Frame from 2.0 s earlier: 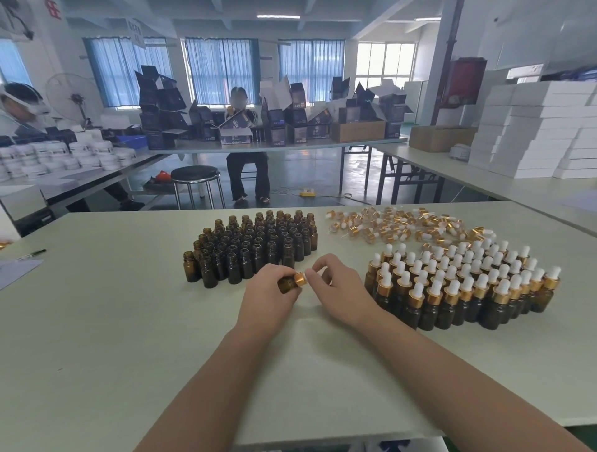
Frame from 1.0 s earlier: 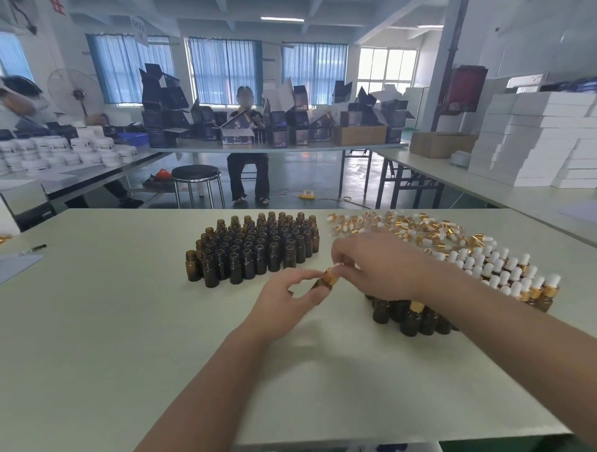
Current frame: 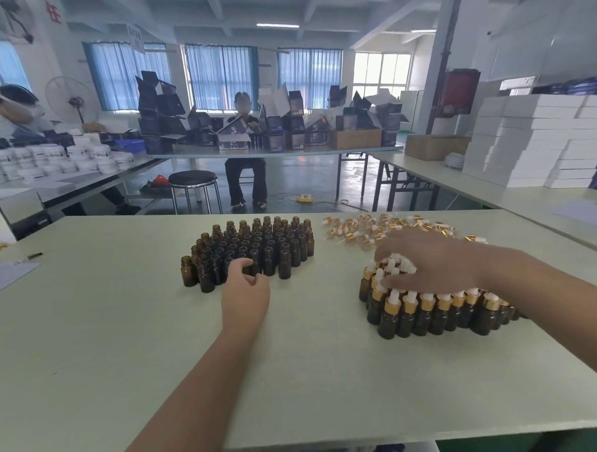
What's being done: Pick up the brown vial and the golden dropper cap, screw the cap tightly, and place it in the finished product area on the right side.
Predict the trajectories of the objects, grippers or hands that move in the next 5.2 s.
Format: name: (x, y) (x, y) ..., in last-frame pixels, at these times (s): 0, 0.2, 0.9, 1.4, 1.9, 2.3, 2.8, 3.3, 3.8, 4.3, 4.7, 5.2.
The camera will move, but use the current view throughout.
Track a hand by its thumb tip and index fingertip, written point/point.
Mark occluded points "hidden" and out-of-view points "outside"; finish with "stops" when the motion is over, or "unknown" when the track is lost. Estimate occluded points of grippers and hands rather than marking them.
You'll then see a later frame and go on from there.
brown glass vial: (257, 262) (257, 262) (257, 262) (257, 262) (232, 270) (232, 268) (247, 263) (291, 283) (281, 271) (285, 278) (285, 279) (290, 285)
golden dropper cap: hidden hidden hidden hidden hidden hidden (424, 202) (467, 174) (319, 224) (304, 257) (313, 256) (304, 268)
left hand: (260, 274)/(253, 258) (256, 275)/(247, 258) (251, 275)/(231, 253) (253, 277)/(221, 251) (246, 272)/(225, 260) (242, 266)/(226, 260) (255, 256)/(250, 253) (285, 265)/(284, 265) (291, 268)/(285, 266) (299, 273)/(303, 263) (298, 273)/(300, 267) (304, 286)/(308, 270)
right hand: (377, 279)/(367, 257) (394, 231)/(393, 222) (397, 243)/(404, 234) (404, 253)/(408, 248) (405, 254)/(407, 248) (404, 246)/(408, 248) (418, 203)/(418, 202) (468, 155)/(450, 164) (315, 203)/(313, 229) (300, 241)/(296, 256) (311, 242)/(303, 250) (298, 252)/(298, 267)

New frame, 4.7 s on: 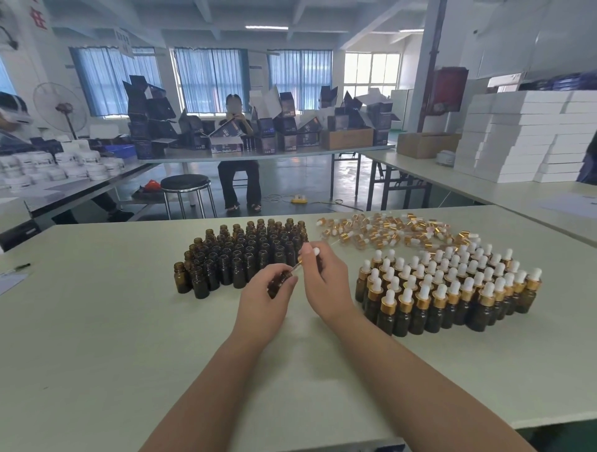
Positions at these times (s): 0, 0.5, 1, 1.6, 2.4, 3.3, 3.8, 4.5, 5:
brown glass vial: (278, 283) (284, 289) (279, 288) (279, 290) (278, 290) (279, 290) (279, 290) (273, 287) (304, 298)
golden dropper cap: (307, 258) (299, 270) (293, 274) (296, 280) (295, 281) (295, 281) (295, 282) (287, 277) (313, 266)
left hand: (293, 276)/(295, 269) (299, 289)/(303, 272) (290, 290)/(292, 271) (286, 293)/(290, 274) (284, 294)/(287, 274) (285, 293)/(289, 275) (286, 294)/(289, 276) (281, 287)/(286, 275) (304, 290)/(301, 269)
right hand: (305, 244)/(297, 253) (292, 255)/(293, 269) (295, 257)/(290, 267) (297, 256)/(309, 282) (299, 257)/(312, 287) (299, 257)/(310, 285) (300, 260)/(310, 283) (290, 261)/(292, 273) (304, 249)/(316, 256)

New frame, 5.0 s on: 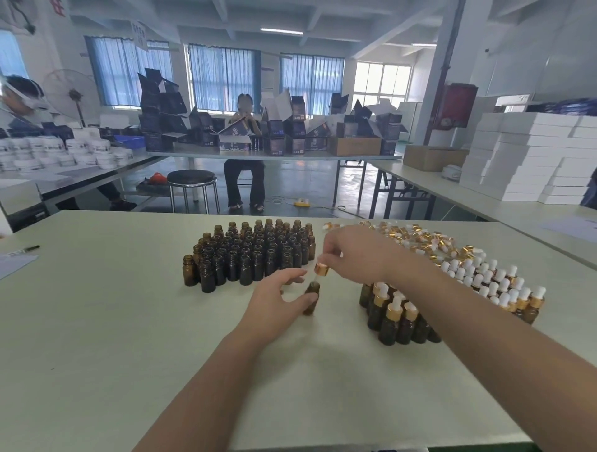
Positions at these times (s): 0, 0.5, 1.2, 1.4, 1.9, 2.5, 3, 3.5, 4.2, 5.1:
brown glass vial: (311, 299) (362, 342) (335, 306) (310, 289) (289, 292) (291, 295) (294, 298) (294, 300) (297, 303) (361, 299)
golden dropper cap: (322, 268) (340, 276) (372, 247) (341, 253) (328, 276) (309, 289) (311, 294) (311, 296) (313, 294) (367, 282)
left hand: (312, 291)/(310, 271) (350, 318)/(327, 284) (348, 299)/(340, 298) (317, 279)/(316, 283) (310, 295)/(300, 288) (301, 301)/(303, 287) (303, 303)/(306, 291) (304, 304)/(306, 293) (310, 309)/(303, 296) (303, 299)/(303, 291)
right hand: (315, 251)/(326, 259) (336, 260)/(341, 265) (381, 235)/(376, 238) (352, 241)/(344, 253) (338, 265)/(334, 269) (319, 286)/(313, 282) (318, 281)/(324, 294) (320, 280)/(327, 302) (320, 285)/(321, 287) (363, 267)/(366, 268)

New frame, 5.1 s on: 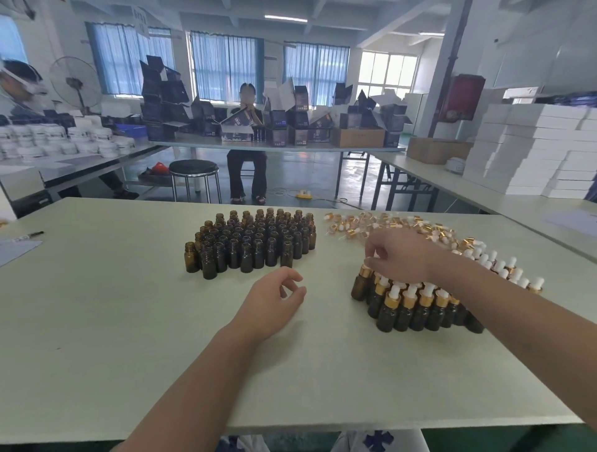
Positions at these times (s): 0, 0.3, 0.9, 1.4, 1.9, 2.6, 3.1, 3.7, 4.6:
brown glass vial: (286, 255) (286, 255) (286, 255) (291, 258) (296, 253) (281, 252) (276, 259) (283, 265) (284, 270)
golden dropper cap: hidden hidden hidden hidden (373, 229) (295, 234) (307, 249) (301, 257) (301, 265)
left hand: (303, 286)/(302, 278) (290, 279)/(289, 264) (291, 270)/(283, 232) (291, 270)/(286, 243) (303, 257)/(289, 255) (283, 259)/(283, 241) (277, 266)/(279, 250) (286, 271)/(287, 255) (289, 275)/(290, 259)
right hand: (363, 256)/(365, 257) (356, 260)/(358, 255) (427, 233)/(426, 235) (385, 247)/(382, 243) (366, 231)/(376, 237) (302, 227)/(294, 230) (311, 245)/(302, 243) (306, 252)/(301, 252) (309, 253)/(305, 265)

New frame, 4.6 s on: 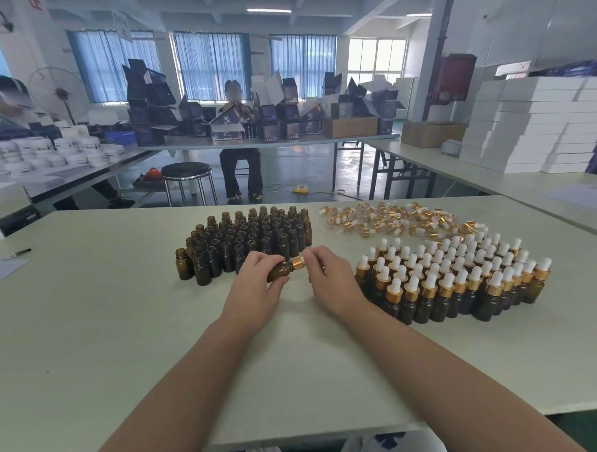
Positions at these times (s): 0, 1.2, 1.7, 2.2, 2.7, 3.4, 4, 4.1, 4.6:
brown glass vial: (280, 270) (278, 272) (278, 275) (277, 273) (284, 268) (364, 291) (360, 297) stops
golden dropper cap: (298, 263) (296, 264) (296, 269) (295, 266) (294, 255) (369, 273) (363, 280) stops
left hand: (285, 275)/(285, 258) (287, 276)/(286, 260) (287, 279)/(287, 261) (286, 277)/(286, 262) (290, 269)/(294, 257) (287, 263)/(293, 268) (245, 259)/(252, 255) (236, 257)/(241, 251) (216, 270)/(186, 251)
right hand: (304, 250)/(302, 263) (304, 252)/(305, 259) (300, 249)/(311, 276) (301, 255)/(301, 261) (297, 242)/(296, 246) (360, 259)/(361, 260) (357, 268)/(352, 265) (353, 270)/(351, 260) (412, 219)/(409, 214)

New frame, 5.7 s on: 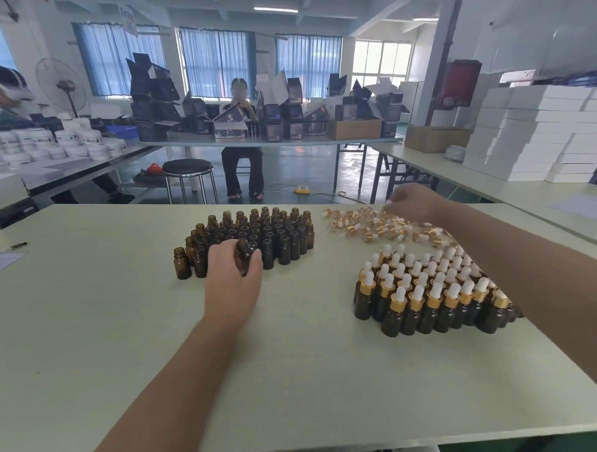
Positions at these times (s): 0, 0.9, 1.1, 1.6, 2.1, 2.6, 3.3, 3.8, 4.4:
brown glass vial: (244, 255) (279, 278) (281, 280) (279, 285) (281, 288) stops
golden dropper cap: (389, 204) (308, 253) (302, 260) (288, 277) (290, 282) stops
left hand: (255, 249)/(249, 252) (295, 272)/(289, 283) (300, 277)/(290, 283) (292, 278)/(285, 290) (293, 281)/(282, 293) (294, 284)/(281, 285) (294, 287)/(280, 287) (294, 287)/(280, 285) (296, 288)/(279, 290)
right hand: (384, 207)/(388, 205) (314, 244)/(315, 248) (308, 252)/(308, 254) (295, 267)/(291, 271) (293, 263)/(299, 289) (297, 266)/(303, 290) (299, 266)/(312, 291) (300, 265)/(313, 290) (300, 269)/(305, 285)

